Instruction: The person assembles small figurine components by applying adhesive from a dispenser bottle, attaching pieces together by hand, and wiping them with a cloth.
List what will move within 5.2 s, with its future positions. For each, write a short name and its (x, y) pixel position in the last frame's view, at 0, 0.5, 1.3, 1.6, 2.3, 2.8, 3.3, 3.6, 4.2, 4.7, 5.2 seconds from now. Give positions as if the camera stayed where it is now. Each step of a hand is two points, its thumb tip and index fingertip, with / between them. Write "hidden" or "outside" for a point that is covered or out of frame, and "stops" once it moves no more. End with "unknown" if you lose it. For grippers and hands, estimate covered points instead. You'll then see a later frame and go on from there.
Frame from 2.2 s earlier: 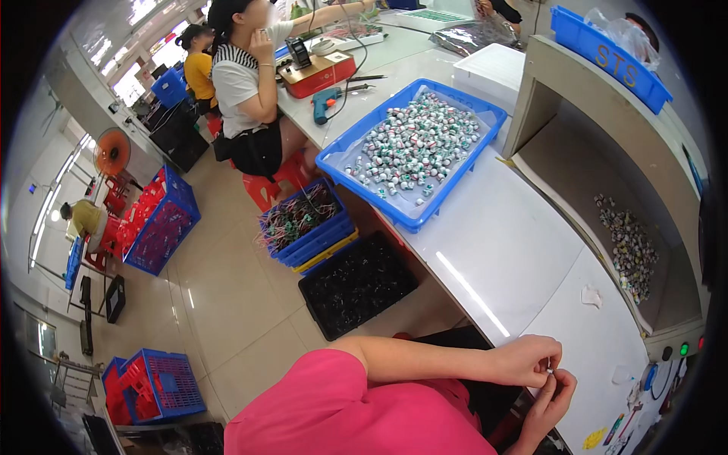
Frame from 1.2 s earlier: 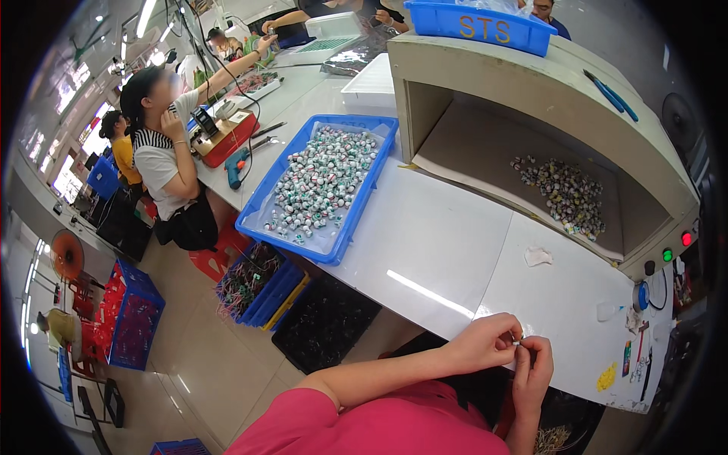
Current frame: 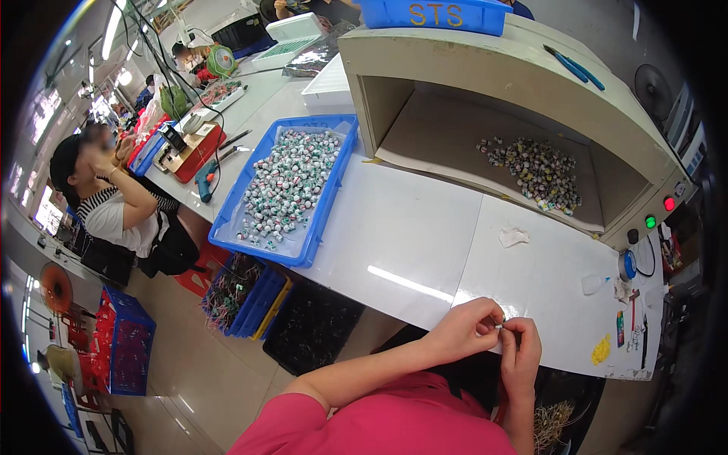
small white and teal figurine: (499, 326) (499, 326) (499, 325) (499, 325) (499, 330) (503, 317) (502, 320) (505, 323) (502, 305) (507, 317) (498, 320)

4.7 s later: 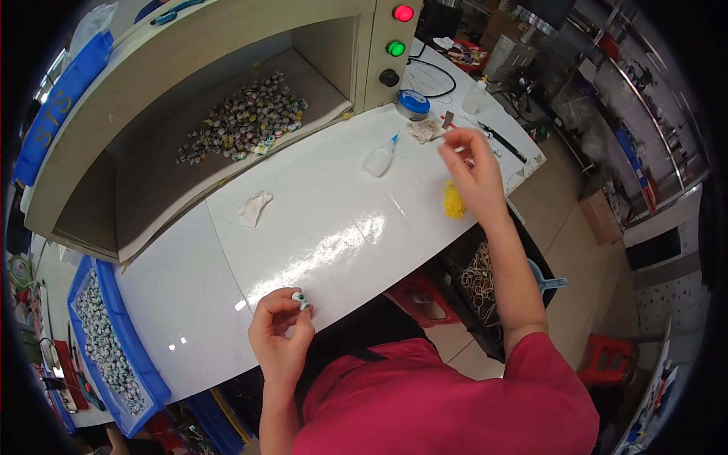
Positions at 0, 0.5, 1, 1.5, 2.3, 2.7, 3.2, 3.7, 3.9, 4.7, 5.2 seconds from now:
clear glue bottle with yellow nozzle: (474, 98) (477, 104) (428, 177) (357, 283) (347, 288) (344, 291) (337, 297) (333, 300) (333, 299) (443, 108) (483, 108)
right hand: (445, 150)/(450, 138) (460, 104)/(477, 103) (419, 200)/(423, 162) (378, 290)/(355, 261) (377, 285)/(352, 261) (380, 283)/(352, 262) (379, 283)/(350, 265) (380, 284)/(353, 265) (379, 285)/(354, 263) (441, 120)/(450, 102) (477, 116)/(487, 109)

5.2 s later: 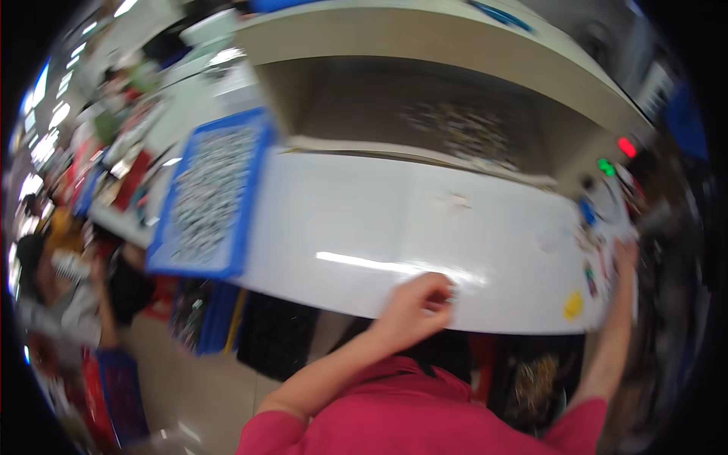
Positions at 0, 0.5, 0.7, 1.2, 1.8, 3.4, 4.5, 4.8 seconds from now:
small white cloth: (453, 202) (453, 202) (453, 202) (453, 202) (453, 202) (453, 202) (453, 227) (448, 298)
left hand: (445, 307)/(446, 294) (447, 312)/(446, 300) (460, 312)/(452, 300) (455, 317)/(448, 305) (445, 314)/(445, 300) unknown
right hand: (615, 238)/(624, 237) (466, 303)/(465, 294) (476, 297)/(472, 291) (478, 304)/(473, 294) (460, 306)/(461, 301) (459, 305)/(461, 298) (467, 241)/(464, 233) (476, 302)/(466, 290)

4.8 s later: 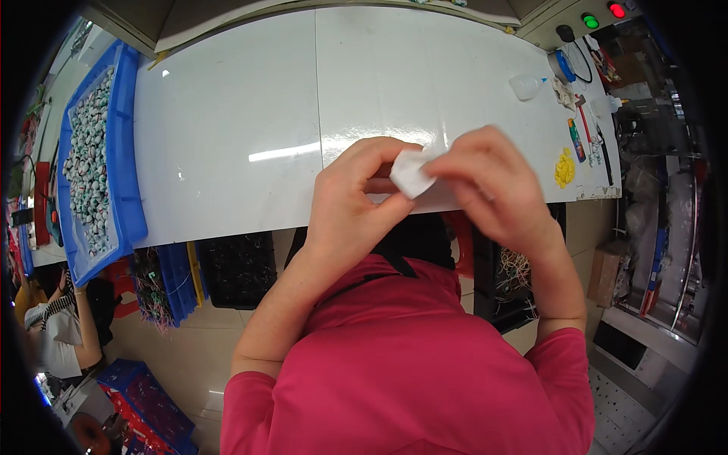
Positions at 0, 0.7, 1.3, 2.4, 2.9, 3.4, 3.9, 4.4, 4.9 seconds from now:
small white cloth: (414, 172) (447, 134) (423, 100) stops
left hand: (409, 184)/(414, 152) (412, 184)/(418, 154) (409, 181)/(416, 152) (421, 181)/(420, 170) (108, 225)/(91, 217) outside (308, 378)/(302, 384) (304, 335)/(293, 334) (401, 238)/(378, 226)
right hand: (458, 175)/(442, 158) (475, 156)/(459, 144) (432, 177)/(431, 160) (437, 182)/(446, 177) (444, 179)/(451, 175) (437, 172)/(441, 168) (417, 170)/(413, 155) (283, 161)/(258, 136) (441, 104)/(426, 92)

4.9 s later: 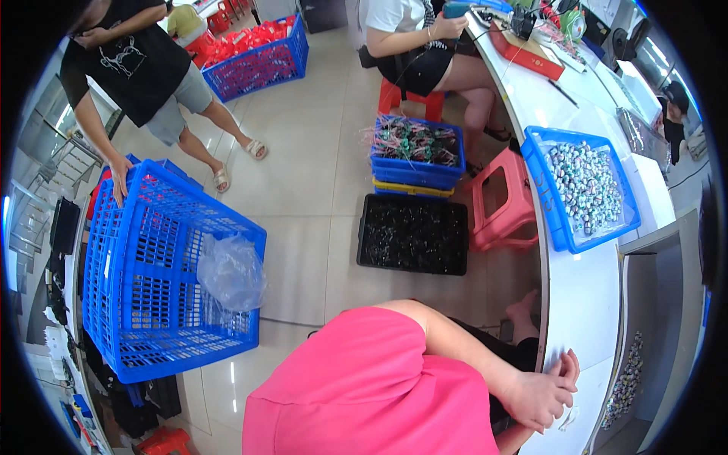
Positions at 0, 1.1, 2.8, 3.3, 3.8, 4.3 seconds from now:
left hand: (535, 431)/(540, 419) (536, 441)/(538, 430) (284, 72)/(264, 72) (438, 286)/(436, 279) (484, 356)/(490, 347) (484, 373)/(502, 363)
right hand: (521, 422)/(530, 411) (559, 365)/(562, 356) (464, 375)/(464, 362) (400, 373)/(399, 350) (397, 437)/(399, 407) (427, 424)/(450, 404)

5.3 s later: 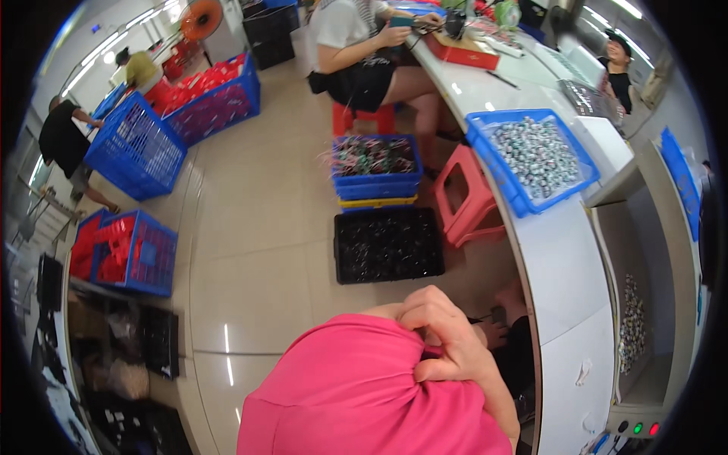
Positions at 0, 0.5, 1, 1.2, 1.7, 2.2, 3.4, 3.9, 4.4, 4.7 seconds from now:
left hand: (488, 357)/(498, 345) (551, 367)/(556, 354) (485, 341)/(497, 326) (481, 354)/(496, 341) (499, 344)/(500, 341) (624, 273)/(631, 270) (577, 349)/(578, 350) stops
right hand: (402, 383)/(404, 329) (390, 408)/(384, 342) (412, 385)/(407, 318) (390, 362)/(406, 330) (564, 393)/(560, 404) (562, 385)/(564, 393) (563, 366)/(572, 368) (567, 368)/(576, 369) stops

